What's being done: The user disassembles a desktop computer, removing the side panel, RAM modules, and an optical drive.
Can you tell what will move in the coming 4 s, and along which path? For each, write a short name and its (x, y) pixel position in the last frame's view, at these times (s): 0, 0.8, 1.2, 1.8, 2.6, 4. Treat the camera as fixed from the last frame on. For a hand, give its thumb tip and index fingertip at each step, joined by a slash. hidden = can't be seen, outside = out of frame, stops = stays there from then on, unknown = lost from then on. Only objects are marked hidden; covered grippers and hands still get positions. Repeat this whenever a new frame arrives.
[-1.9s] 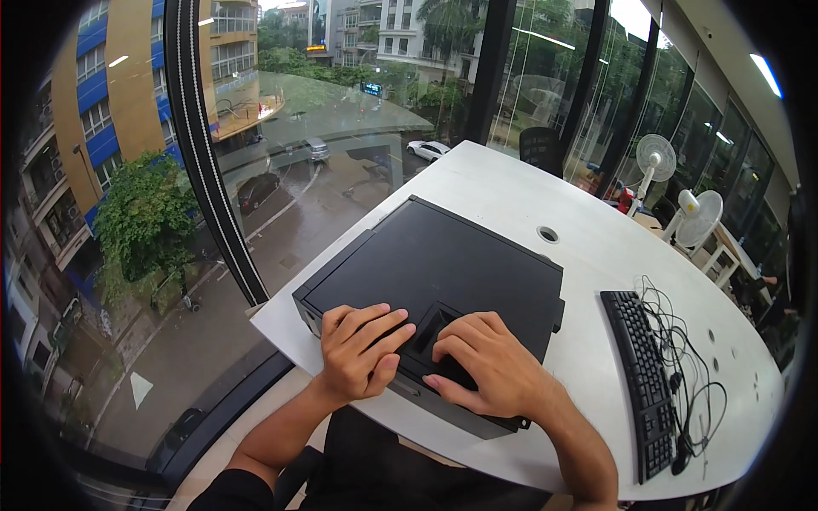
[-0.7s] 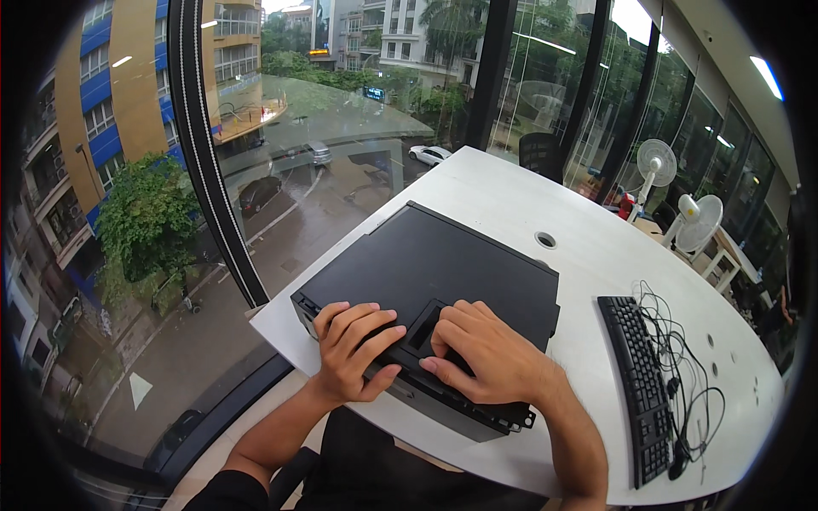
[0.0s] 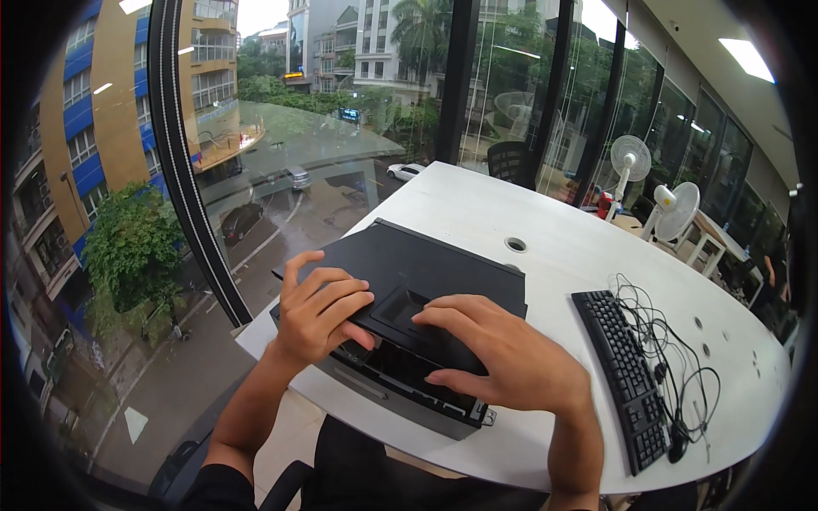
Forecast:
computer side panel: (415, 284) (423, 283) (424, 281) (432, 279) (457, 243) (605, 218)
left hand: (379, 345)/(365, 296) (350, 300)/(372, 276) (350, 280)/(364, 268) (339, 269)/(350, 267) (367, 205)/(366, 203) (561, 213)/(551, 191)
right hand: (433, 380)/(427, 328) (446, 354)/(442, 329) (448, 346)/(447, 323) (455, 344)/(452, 333) (522, 274)/(517, 257) (706, 279)/(713, 270)

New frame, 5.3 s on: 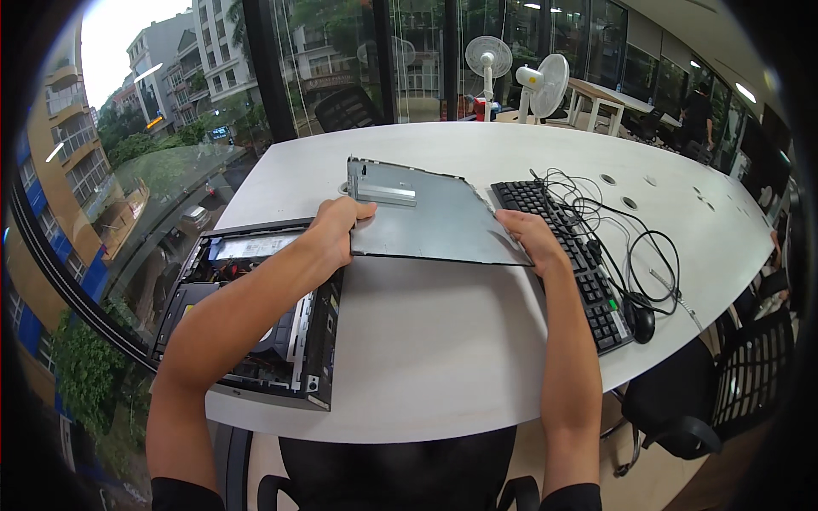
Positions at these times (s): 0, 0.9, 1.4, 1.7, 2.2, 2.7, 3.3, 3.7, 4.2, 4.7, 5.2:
black keyboard: (573, 255) (573, 255) (573, 255) (573, 255) (573, 255) (560, 251) (558, 252) stops
left hand: (374, 202)/(370, 206) (398, 256)/(382, 250) (418, 297)/(383, 260) (415, 298)/(386, 264) (412, 272)/(391, 254) (405, 273)/(389, 246) (396, 267)/(398, 262) (438, 306)/(447, 288) (576, 369)/(554, 305) (574, 355)/(553, 302) (572, 355)/(552, 305)
right hand: (499, 215)/(495, 216) (490, 235)/(496, 221) (483, 241)/(494, 227) (469, 261)/(486, 232) (463, 265)/(467, 243) (520, 245)/(531, 223) (518, 241)/(531, 217) (558, 234)/(561, 211) (603, 301)/(618, 288) (593, 304)/(605, 290) (587, 307)/(602, 294)

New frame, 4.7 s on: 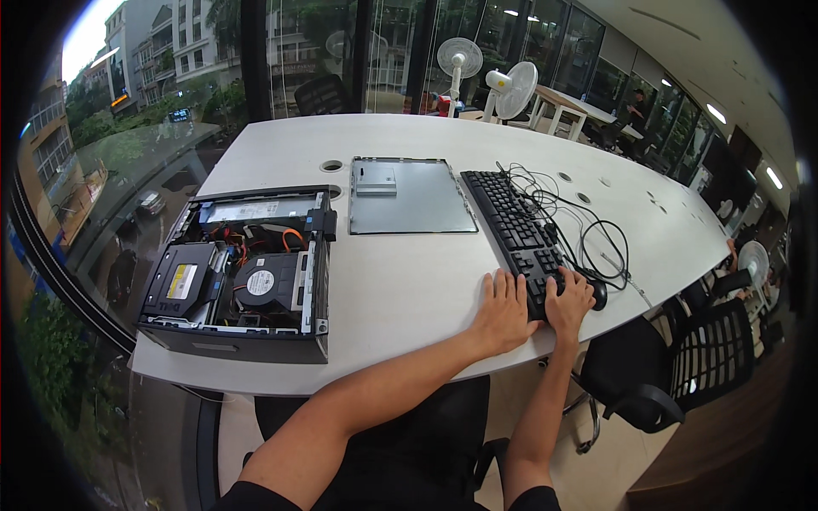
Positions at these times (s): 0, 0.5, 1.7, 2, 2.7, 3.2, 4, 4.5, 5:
black optical drive with yellow label: (183, 280) (183, 280) (183, 280) (183, 280) (183, 282) (189, 282) (188, 281) (193, 275) (191, 259)
left hand: (538, 323)/(516, 276) (536, 322)/(516, 278) (238, 344)/(212, 326) (240, 342)/(217, 331) (202, 304)/(182, 266) (215, 313)/(200, 266) (217, 313)/(205, 275) (219, 311)/(204, 267) (210, 289)/(199, 257)
right hand: (552, 280)/(563, 269) (547, 282)/(560, 272) (310, 345)/(305, 318) (316, 349)/(309, 326) (226, 305)/(228, 278) (227, 302)/(229, 278) (231, 302)/(230, 281) (234, 293)/(237, 272) (226, 273)/(234, 246)

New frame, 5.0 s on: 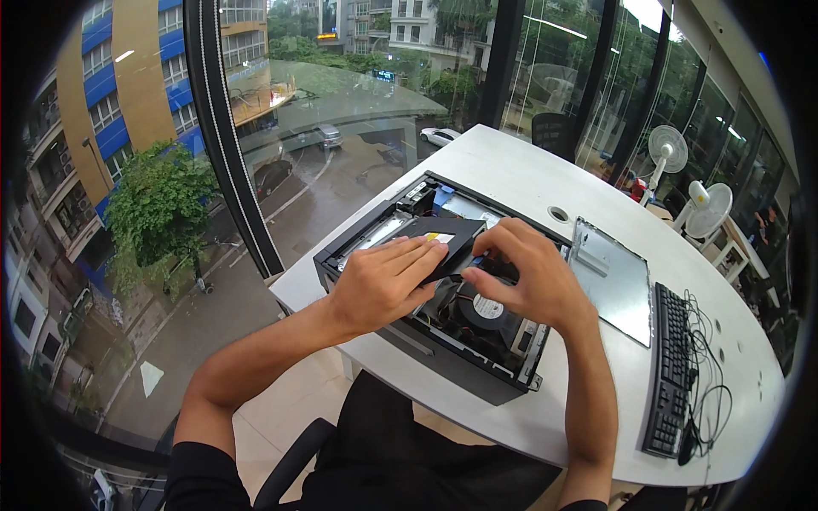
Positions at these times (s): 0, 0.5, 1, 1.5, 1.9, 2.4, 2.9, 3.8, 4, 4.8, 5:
black optical drive with yellow label: (435, 244) (533, 213) (650, 264) (652, 286) (634, 288) (631, 286) (631, 283) (633, 280) (625, 277) stops
metal drive cage with blue latch: (381, 240) (381, 240) (381, 240) (381, 240) (381, 240) (381, 240) (381, 240) (381, 240) (381, 240) (396, 271) (398, 271)
left hand: (429, 279)/(443, 246) (513, 183)/(506, 167) (630, 254)/(632, 239) (627, 280)/(626, 272) (603, 290)/(614, 280) (591, 295)/(614, 279) (591, 295)/(614, 280) (432, 209)/(457, 199) (392, 232)/(416, 221) (397, 255)/(413, 246) (396, 255)/(416, 241)
right hand: (468, 280)/(485, 257) (557, 227)/(574, 187) (652, 279)/(662, 258) (672, 292)/(661, 286) (642, 298)/(645, 291) (633, 301)/(640, 293) (627, 307)/(634, 294) (633, 292)/(628, 282) (629, 282)/(621, 272) (418, 282)/(415, 265) (400, 280)/(415, 256)

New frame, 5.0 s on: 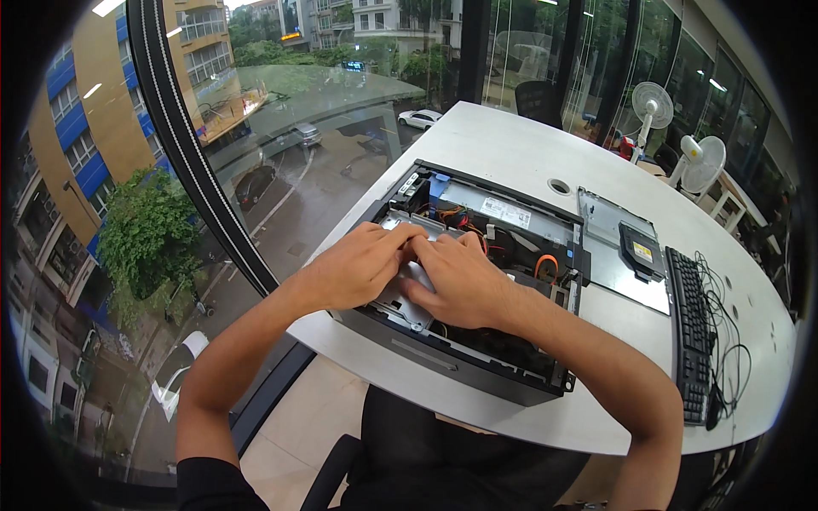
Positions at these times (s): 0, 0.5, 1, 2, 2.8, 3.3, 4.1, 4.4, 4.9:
metal drive cage with blue latch: (404, 281) (407, 272) (412, 272) (413, 271) (413, 272) (418, 275) (422, 279) (428, 276) (430, 274)
left hand: (399, 260)/(418, 242) (404, 263)/(413, 248) (404, 264)/(419, 235) (382, 228)/(405, 185) (386, 227)/(390, 179) (410, 248)/(404, 213) (423, 237)/(398, 212) stops
right hand: (407, 287)/(419, 257) (389, 299)/(412, 252) (387, 298)/(409, 248) (406, 305)/(423, 257) (418, 297)/(434, 267) (418, 288)/(444, 270) (423, 269)/(445, 268) (465, 215)/(465, 216) (460, 215)/(468, 227)

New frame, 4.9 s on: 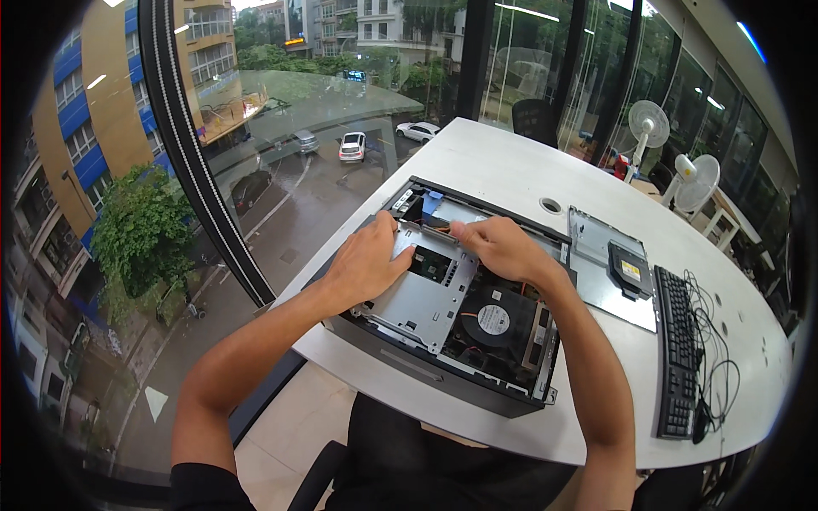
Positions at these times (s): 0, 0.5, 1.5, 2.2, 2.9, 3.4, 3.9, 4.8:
metal drive cage with blue latch: (419, 287) (401, 287) (402, 284) (464, 208) (639, 294) (614, 351) (629, 367) (631, 372)
left hand: (411, 249)/(387, 230) (395, 250)/(376, 230) (393, 243)/(374, 223) (452, 158)/(420, 124) (623, 279)/(615, 225) (602, 353)/(593, 321) (613, 368)/(611, 323) (565, 315)/(579, 307)
right hand: (450, 231)/(458, 243) (471, 245)/(449, 237) (470, 253)/(451, 230) (531, 200)/(502, 192) (674, 287)/(659, 282) (636, 334)/(630, 353) (649, 356)/(654, 368) (655, 328)/(655, 330)

